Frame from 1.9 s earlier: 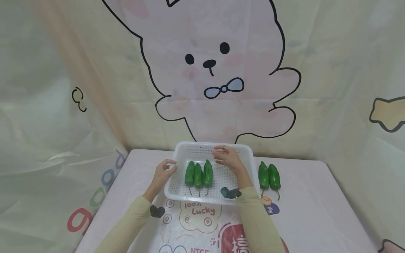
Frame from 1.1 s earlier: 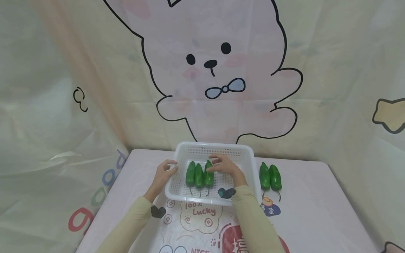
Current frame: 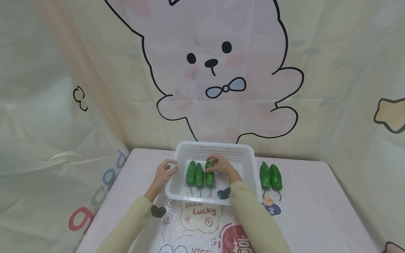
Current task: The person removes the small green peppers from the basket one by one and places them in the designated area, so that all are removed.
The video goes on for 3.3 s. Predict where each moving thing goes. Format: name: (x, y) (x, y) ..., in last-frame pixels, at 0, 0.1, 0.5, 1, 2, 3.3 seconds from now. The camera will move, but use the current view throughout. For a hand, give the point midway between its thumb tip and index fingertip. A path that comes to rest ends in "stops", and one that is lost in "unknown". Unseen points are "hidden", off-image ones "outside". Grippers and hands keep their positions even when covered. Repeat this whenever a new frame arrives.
small green pepper: (209, 175) (211, 175) (213, 175) (212, 170) (210, 162) (216, 154)
right hand: (208, 166) (209, 166) (210, 166) (210, 160) (212, 151) (221, 141)

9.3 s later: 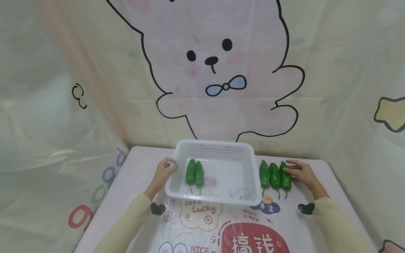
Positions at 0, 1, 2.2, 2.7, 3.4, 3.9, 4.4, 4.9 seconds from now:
right hand: (289, 166) (297, 166) (282, 158) (265, 153) (242, 144) (231, 146) (221, 146) (213, 148)

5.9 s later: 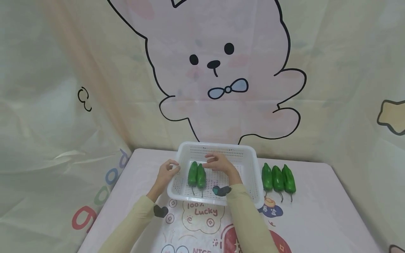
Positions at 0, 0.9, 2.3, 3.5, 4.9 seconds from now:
small green pepper: (201, 176) (201, 176) (202, 177) (204, 172) (202, 159)
right hand: (207, 162) (202, 167) (200, 170) (205, 164) (205, 151)

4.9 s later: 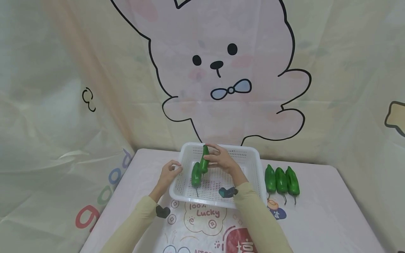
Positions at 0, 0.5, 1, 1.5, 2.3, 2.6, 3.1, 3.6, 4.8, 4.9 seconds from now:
small green pepper: (204, 160) (208, 158) (212, 156) (220, 157) (230, 159) (235, 158) (246, 160) (259, 163) (289, 167) (292, 168)
right hand: (207, 151) (210, 149) (214, 147) (221, 148) (231, 149) (239, 149) (249, 150) (263, 153) (295, 159) (297, 160)

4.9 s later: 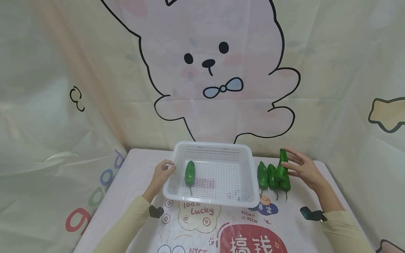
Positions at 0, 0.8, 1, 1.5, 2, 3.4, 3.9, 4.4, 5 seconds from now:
small green pepper: (283, 164) (294, 171) (296, 173) (295, 176) (294, 179) (293, 182) (293, 182) (293, 182) hidden
right hand: (288, 157) (298, 163) (300, 165) (298, 169) (297, 172) (301, 171) (297, 163) (282, 156) (262, 151)

